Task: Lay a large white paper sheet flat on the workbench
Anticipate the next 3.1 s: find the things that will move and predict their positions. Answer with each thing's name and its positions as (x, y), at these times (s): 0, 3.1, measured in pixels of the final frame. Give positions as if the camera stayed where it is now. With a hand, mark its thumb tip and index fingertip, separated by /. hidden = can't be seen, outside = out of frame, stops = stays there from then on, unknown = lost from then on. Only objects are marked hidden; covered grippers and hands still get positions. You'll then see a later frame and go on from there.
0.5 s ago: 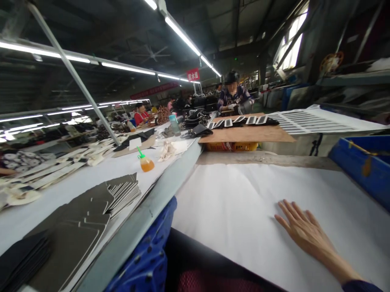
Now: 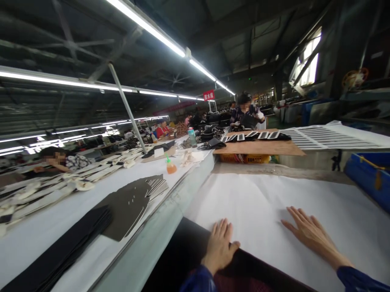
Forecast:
large white paper sheet: (283, 227) (311, 246)
left hand: (238, 240)/(231, 222) (197, 272)/(200, 263)
right hand: (284, 223)/(288, 209) (286, 281)/(278, 249)

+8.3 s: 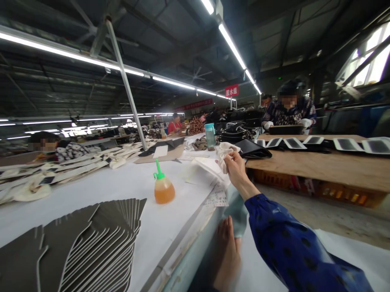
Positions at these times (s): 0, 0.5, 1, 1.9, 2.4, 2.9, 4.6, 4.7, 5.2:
crumpled off-white rag: (225, 153) (259, 177) hidden hidden (245, 224) (269, 202) (280, 197) stops
left hand: (235, 239)/(230, 219) (238, 238)/(236, 223) (241, 237)/(240, 224) (245, 238)/(243, 224) (242, 238)/(242, 225) (241, 237)/(239, 225) outside/(244, 290) outside unknown
right hand: (221, 155)/(227, 156) (258, 171)/(262, 170) unknown

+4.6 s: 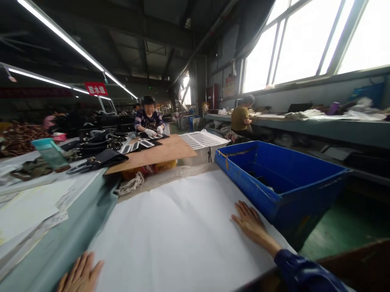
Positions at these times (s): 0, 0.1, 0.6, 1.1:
large white paper sheet: (180, 239) (176, 242) (176, 244) (187, 244)
left hand: (83, 283)/(97, 261) outside/(95, 278) outside outside
right hand: (234, 216)/(237, 205) (238, 221)/(239, 207) (274, 252)/(269, 232) outside/(298, 263)

